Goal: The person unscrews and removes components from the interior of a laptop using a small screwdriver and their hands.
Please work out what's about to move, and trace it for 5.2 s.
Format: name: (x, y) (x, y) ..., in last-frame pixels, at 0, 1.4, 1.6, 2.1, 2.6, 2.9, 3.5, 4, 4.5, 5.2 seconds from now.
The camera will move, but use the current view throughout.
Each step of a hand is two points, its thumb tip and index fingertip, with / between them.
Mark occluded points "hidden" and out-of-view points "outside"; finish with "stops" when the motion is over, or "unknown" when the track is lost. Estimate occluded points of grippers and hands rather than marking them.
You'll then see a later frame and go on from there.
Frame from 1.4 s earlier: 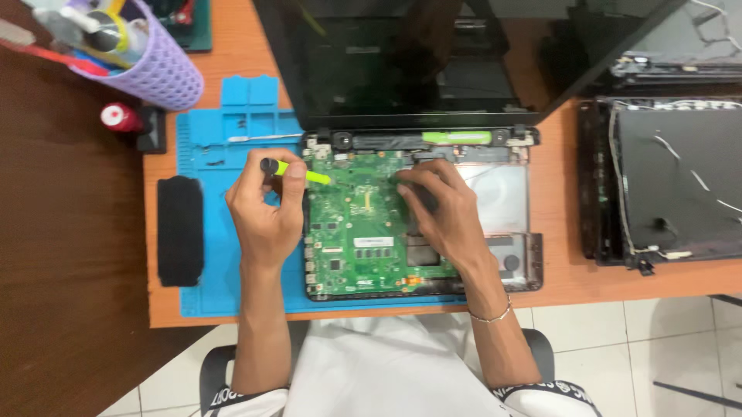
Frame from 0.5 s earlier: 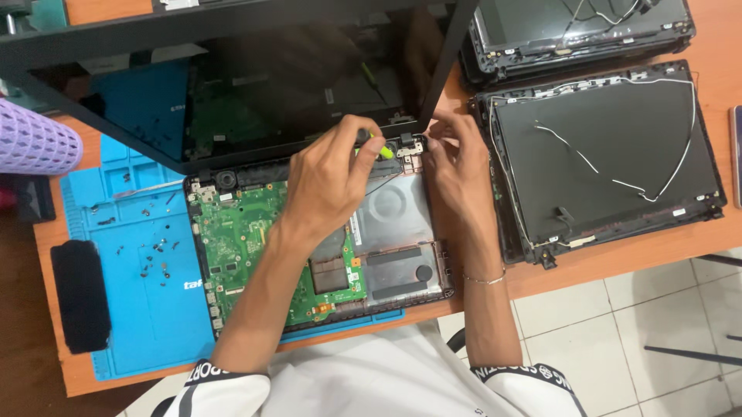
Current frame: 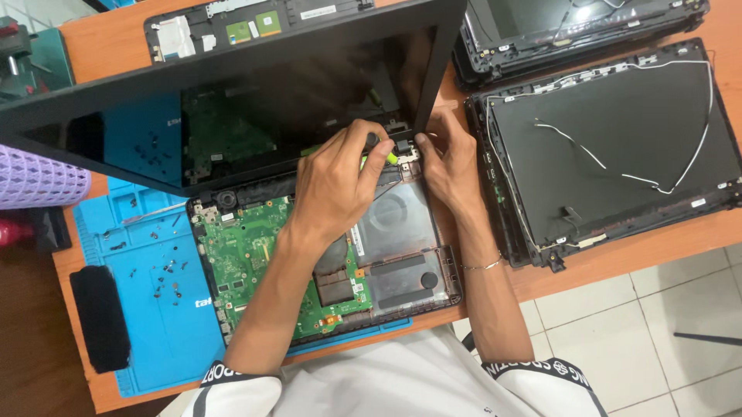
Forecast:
small green screwdriver: (388, 155) (406, 156) hidden hidden hidden hidden (369, 161) (249, 219) (87, 325) (97, 336)
left hand: (388, 141)/(377, 139) (406, 167)/(399, 152) (386, 175)/(402, 154) (383, 172)/(391, 158) (393, 172)/(399, 155) (395, 170)/(404, 152) (363, 175)/(369, 168) (246, 220)/(238, 221) (82, 325)/(76, 317) (93, 343)/(90, 336)
right hand: (420, 135)/(421, 119) (419, 134)/(420, 121) (421, 134)/(419, 121) (421, 135)/(422, 121) (423, 137)/(420, 121) (423, 136)/(422, 117) (420, 140)/(423, 111) (337, 196)/(331, 177) (187, 276)/(171, 263) (168, 289)/(160, 285)

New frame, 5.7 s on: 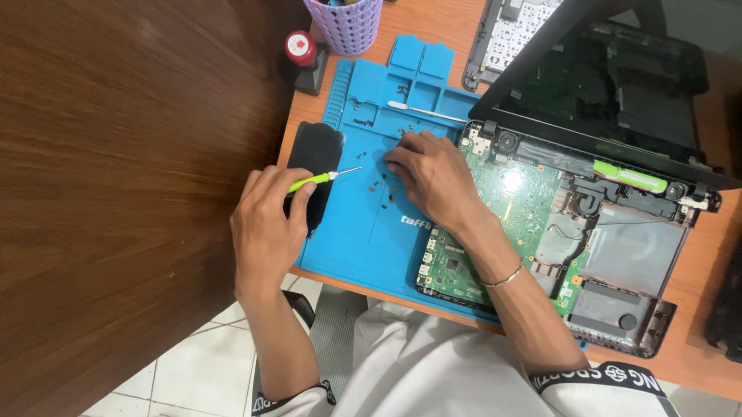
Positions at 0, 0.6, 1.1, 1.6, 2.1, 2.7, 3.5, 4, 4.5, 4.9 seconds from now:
small green screwdriver: (315, 180) (319, 192) (330, 184) (333, 183) (334, 183) (345, 187) (445, 187) (663, 212) outside outside
tiny black screw: hidden hidden hidden (378, 176) (380, 177) (392, 182) hidden hidden hidden hidden
left hand: (311, 185)/(307, 178) (314, 195)/(312, 190) (326, 188)/(324, 184) (328, 187)/(327, 183) (329, 188)/(327, 182) (338, 191)/(335, 182) (438, 190)/(433, 183) (668, 224)/(666, 204) outside outside
right hand: (395, 170)/(388, 160) (405, 188)/(399, 169) (400, 189)/(393, 176) (400, 192)/(380, 176) (395, 189)/(384, 170) (400, 191)/(396, 178) (495, 205)/(502, 182) (685, 242)/(705, 241) (734, 236)/outside (700, 230)/outside

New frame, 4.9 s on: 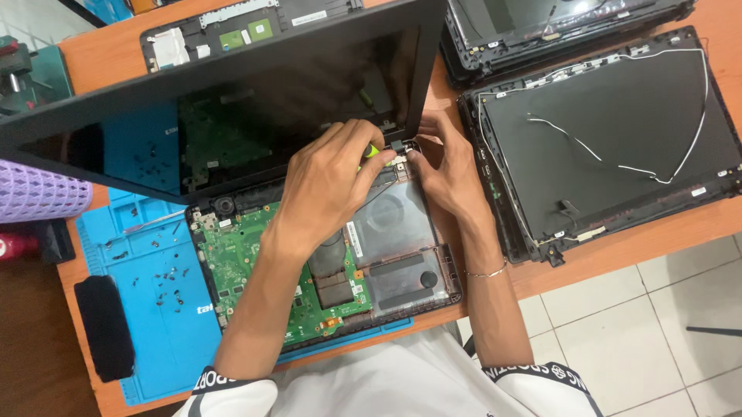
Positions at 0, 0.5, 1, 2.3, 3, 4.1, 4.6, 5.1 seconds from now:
small green screwdriver: (372, 151) (380, 149) (384, 149) (388, 152) (385, 152) stops
left hand: (393, 154)/(375, 148) (401, 153)/(381, 145) (403, 151)/(382, 146) (398, 152)/(381, 147) (393, 150)/(377, 148) (390, 150)/(374, 147) (382, 144)/(367, 144) (382, 139)/(368, 139)
right hand: (409, 153)/(413, 118) (408, 152)/(411, 117) (407, 151)/(412, 116) (407, 153)/(412, 118) (408, 153)/(412, 116) (409, 154)/(410, 114) (413, 149)/(425, 100) (397, 171)/(403, 157)

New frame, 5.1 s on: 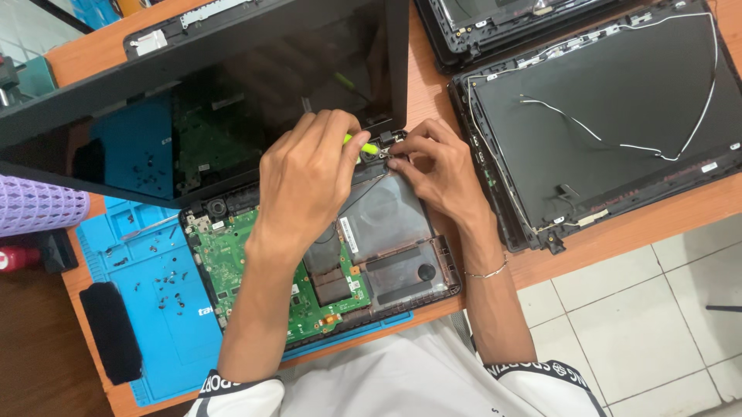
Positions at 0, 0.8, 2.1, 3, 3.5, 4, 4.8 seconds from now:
small green screwdriver: (364, 146) (367, 145) (380, 153) (386, 155) hidden hidden hidden
left hand: (364, 135)/(350, 136) (367, 137)/(353, 137) (383, 144)/(366, 141) (389, 148)/(370, 144) (360, 172)/(373, 152) (389, 168)/(391, 155) (396, 164)/(394, 160)
right hand: (390, 165)/(395, 151) (393, 162)/(397, 153) (408, 146)/(410, 129) (403, 145)/(406, 106) stops

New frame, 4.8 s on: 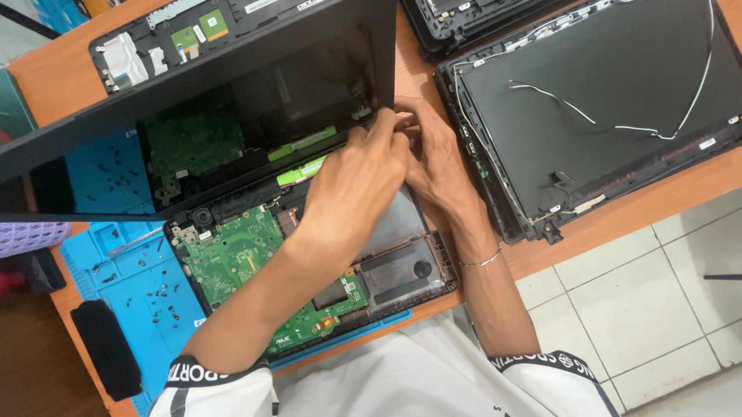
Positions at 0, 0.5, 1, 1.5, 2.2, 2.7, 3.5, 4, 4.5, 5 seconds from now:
small green screwdriver: hidden hidden hidden hidden hidden (327, 159) (107, 326) (63, 392) (77, 390) (79, 385)
left hand: (379, 160)/(378, 156) (371, 159)/(369, 155) (370, 155)/(366, 151) (368, 158)/(365, 152) (354, 171)/(363, 150) (322, 177)/(325, 169) (114, 329)/(100, 334) (59, 399)/(61, 398) (71, 400)/(76, 400) (74, 394)/(78, 391)
right hand: (389, 141)/(390, 101) (394, 139)/(391, 100) (394, 138)/(392, 98) (392, 140)/(392, 99) (393, 142)/(389, 99) (394, 134)/(393, 92) (195, 281)/(191, 267) (159, 317)/(152, 310) (169, 316)/(158, 314) (165, 313)/(142, 310)

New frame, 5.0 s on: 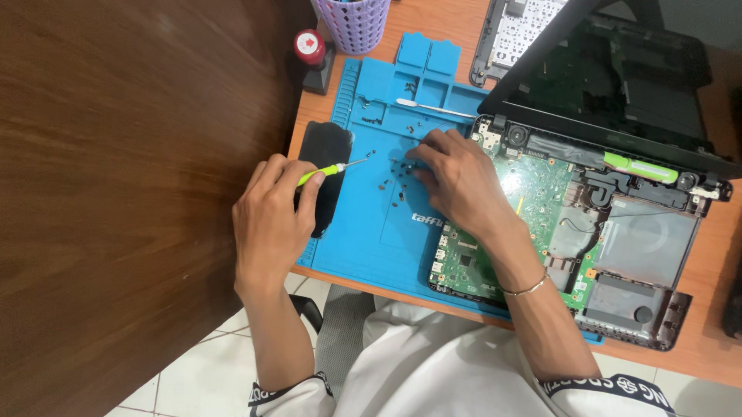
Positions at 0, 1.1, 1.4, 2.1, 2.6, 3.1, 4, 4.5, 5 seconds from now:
small green screwdriver: (323, 171) (345, 188) (350, 183) (352, 179) (356, 177) (358, 178) (357, 180) (362, 182) (427, 182)
tiny black screw: hidden hidden hidden hidden hidden hidden (404, 175) (410, 178) (473, 184)
left hand: (319, 176)/(312, 174) (342, 189)/(338, 187) (343, 183)/(337, 187) (346, 181)/(341, 183) (354, 178)/(346, 179) (353, 180)/(346, 184) (351, 181)/(343, 184) (355, 183)/(348, 185) (424, 191)/(419, 180)
right hand: (423, 179)/(414, 160) (431, 187)/(428, 167) (425, 186)/(422, 167) (415, 194)/(417, 181) (413, 193)/(405, 169) (413, 192)/(411, 167) (418, 189)/(404, 174) (420, 190)/(408, 175) (469, 193)/(467, 176)

